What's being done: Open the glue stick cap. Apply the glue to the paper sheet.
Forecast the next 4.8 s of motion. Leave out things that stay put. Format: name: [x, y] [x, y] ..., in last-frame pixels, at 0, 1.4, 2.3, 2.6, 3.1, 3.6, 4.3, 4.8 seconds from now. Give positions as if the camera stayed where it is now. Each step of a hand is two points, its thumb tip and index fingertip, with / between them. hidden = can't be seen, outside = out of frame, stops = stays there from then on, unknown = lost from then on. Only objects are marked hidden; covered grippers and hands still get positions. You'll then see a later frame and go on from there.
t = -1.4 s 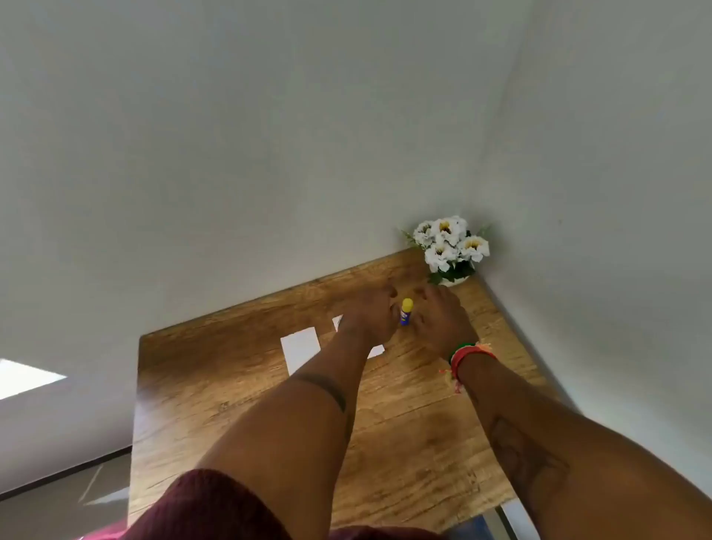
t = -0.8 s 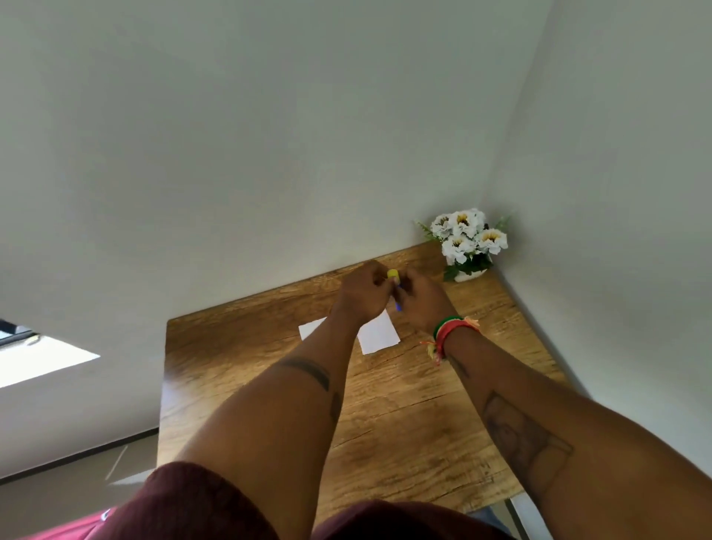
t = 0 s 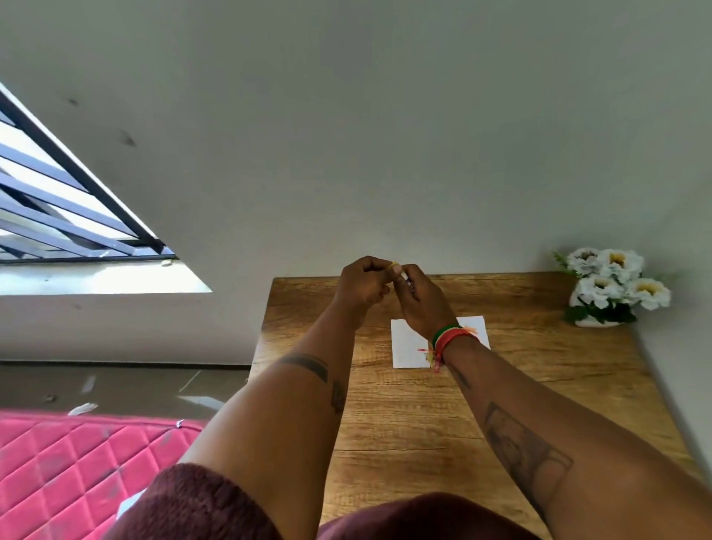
blue glue stick: [405, 278] [404, 281] [414, 267] [416, 268] [418, 268] [414, 267] [412, 273] [417, 277]
yellow glue stick cap: [396, 268] hidden hidden hidden hidden hidden hidden [350, 309]
left hand: [398, 269]/[394, 270] [389, 276]/[389, 278] [419, 267]/[410, 266] [419, 265]/[410, 261] [422, 268]/[414, 263] [417, 268]/[411, 265] [415, 271]/[408, 270] [424, 278]/[415, 277]
right hand: [398, 272]/[393, 276] [401, 283]/[407, 265] [414, 288]/[411, 288] [406, 290]/[417, 283] [413, 287]/[416, 287] [414, 287]/[412, 289] [407, 291]/[414, 282] [412, 296]/[418, 273]

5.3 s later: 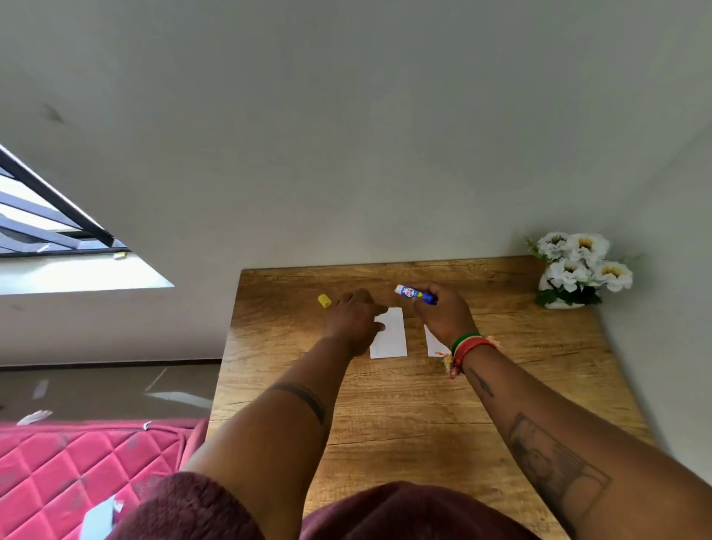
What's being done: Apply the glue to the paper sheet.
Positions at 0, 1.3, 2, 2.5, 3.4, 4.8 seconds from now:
blue glue stick: [415, 294] [413, 335] [428, 315] [417, 311] [414, 325] [411, 310]
left hand: [381, 322]/[385, 304] [387, 337]/[384, 307] [386, 337]/[366, 319] [388, 336]/[388, 317] stops
right hand: [413, 298]/[411, 285] [409, 338]/[406, 329] [423, 322]/[422, 309] [411, 317]/[415, 312] [408, 333]/[411, 323] [406, 316]/[411, 311]

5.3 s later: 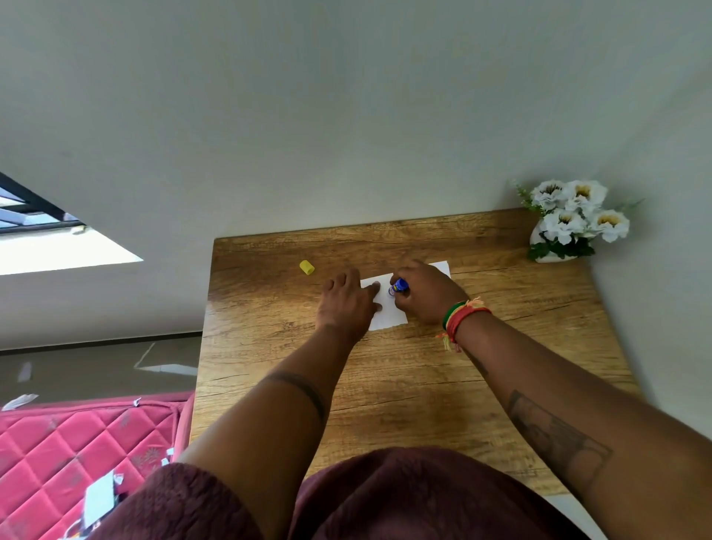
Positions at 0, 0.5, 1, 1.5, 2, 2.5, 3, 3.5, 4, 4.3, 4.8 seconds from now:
blue glue stick: [398, 287] [402, 300] [416, 284] [414, 285] [409, 293] [412, 291] [388, 298] [400, 292] [428, 270] [418, 271] [411, 272]
white paper sheet: [384, 303] [382, 302] [382, 304] [389, 309] [390, 307] [390, 304] [374, 303] [381, 301] [386, 308] [388, 311] [381, 318]
left hand: [377, 303]/[374, 279] [376, 302]/[373, 279] [376, 305]/[358, 286] [380, 310]/[381, 289] [383, 307]/[378, 286] [380, 305]/[377, 283] [356, 300]/[368, 281] [361, 299]/[369, 279] [363, 311]/[375, 288] [372, 311]/[376, 294] [376, 295]/[378, 292]
right hand: [394, 296]/[393, 285] [395, 311]/[398, 300] [403, 293]/[414, 293] [402, 293]/[410, 290] [402, 302]/[407, 294] [400, 300]/[408, 291] [384, 306]/[382, 296] [395, 303]/[399, 297] [422, 271]/[423, 271] [420, 277]/[415, 271] [412, 277]/[406, 265]

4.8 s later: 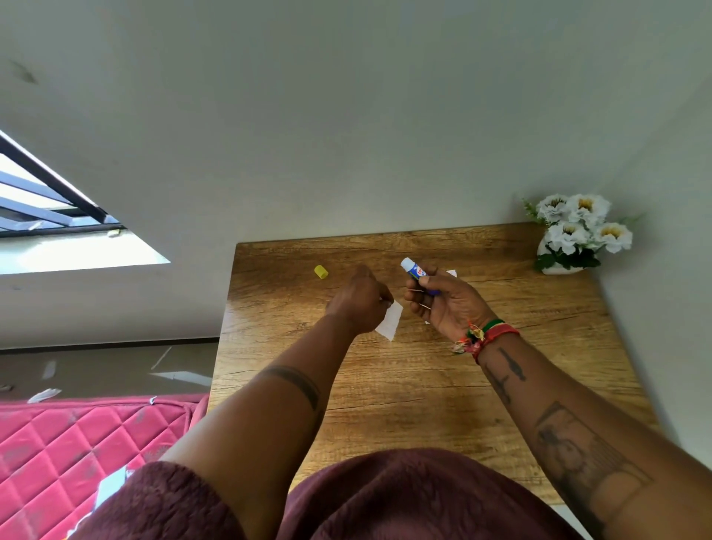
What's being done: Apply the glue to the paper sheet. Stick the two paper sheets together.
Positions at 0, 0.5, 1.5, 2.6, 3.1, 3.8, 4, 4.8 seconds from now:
blue glue stick: [419, 276] [423, 271] [427, 265] [361, 260] [315, 283] stops
white paper sheet: [389, 318] [391, 304] [404, 303] [383, 304] [383, 304] [383, 304] [383, 304] [396, 290]
white paper sheet: [451, 275] [451, 275] [451, 275] [451, 275] [451, 275] [451, 275] [451, 275] [438, 291]
left hand: [386, 298]/[388, 296] [378, 300]/[391, 299] [382, 288]/[396, 290] [365, 259]/[359, 247] [319, 285]/[313, 273] [320, 299]/[308, 282] [325, 309]/[306, 299] [422, 307]/[422, 296]
right hand: [420, 280]/[415, 269] [422, 275]/[416, 263] [427, 271]/[422, 260] [379, 268]/[375, 262] [355, 280]/[349, 275] [387, 279]/[379, 275] [393, 285]/[387, 279] [433, 306]/[472, 288]

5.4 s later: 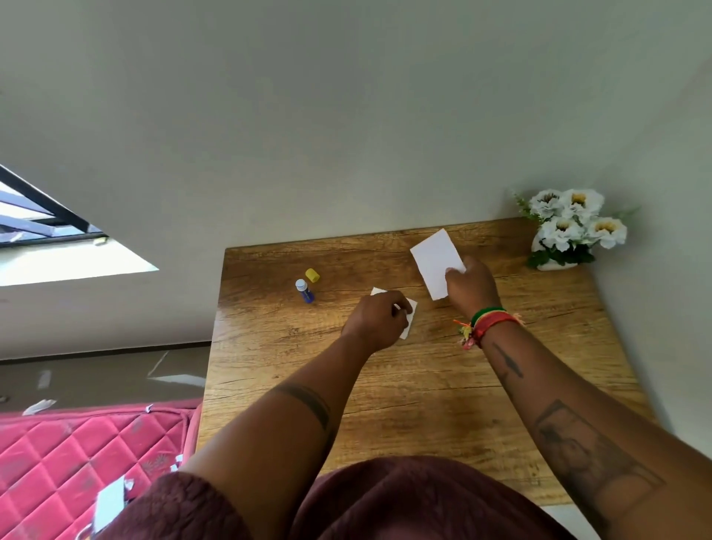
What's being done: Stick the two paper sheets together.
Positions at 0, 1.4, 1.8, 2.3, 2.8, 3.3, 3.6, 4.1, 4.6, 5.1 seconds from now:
white paper sheet: [398, 310] [388, 344] hidden hidden hidden hidden hidden hidden hidden hidden
white paper sheet: [438, 264] [385, 328] [383, 325] [381, 322] [376, 323] [381, 321] [383, 323] [391, 331] [385, 330] [390, 324]
left hand: [402, 312]/[410, 311] [358, 309]/[359, 310] [357, 311]/[358, 310] [357, 312]/[357, 310] [356, 312]/[357, 312] [380, 327]/[380, 297] [380, 327]/[379, 295] [377, 331]/[378, 294] [370, 339]/[360, 302] [388, 345]/[378, 308]
right hand: [452, 268]/[455, 262] [408, 305]/[405, 304] [407, 308]/[403, 305] [406, 311]/[403, 308] [388, 328]/[387, 306] [386, 328]/[388, 307] [393, 330]/[396, 305] [406, 337]/[418, 323] [401, 327]/[395, 301] [404, 327]/[397, 297]

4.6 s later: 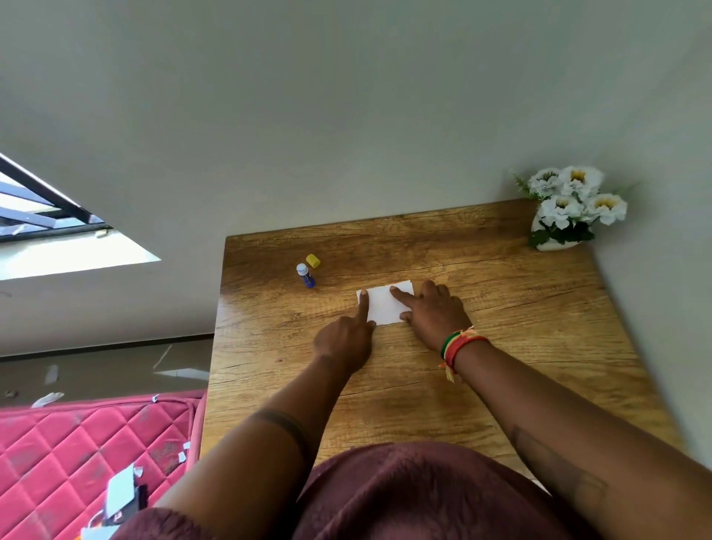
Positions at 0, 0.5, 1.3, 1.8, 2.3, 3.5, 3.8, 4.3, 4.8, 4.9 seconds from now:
white paper sheet: [386, 303] [392, 299] [391, 300] [389, 299] [390, 297] [388, 296] [390, 295] [392, 271] [398, 260] [400, 259]
left hand: [371, 321]/[361, 285] [390, 327]/[380, 291] [400, 338]/[380, 293] [397, 335]/[372, 294] [402, 342]/[378, 297] [398, 337]/[378, 295] [396, 328]/[377, 291] [388, 303]/[390, 277] [348, 293]/[345, 295] [337, 295]/[334, 297]
right hand: [402, 310]/[396, 284] [405, 309]/[398, 280] [403, 315]/[417, 284] [404, 312]/[416, 279] [422, 303]/[430, 271] [418, 273]/[442, 260] [428, 281]/[443, 260] [401, 292]/[406, 269] [386, 275]/[390, 269] [368, 279]/[372, 274]

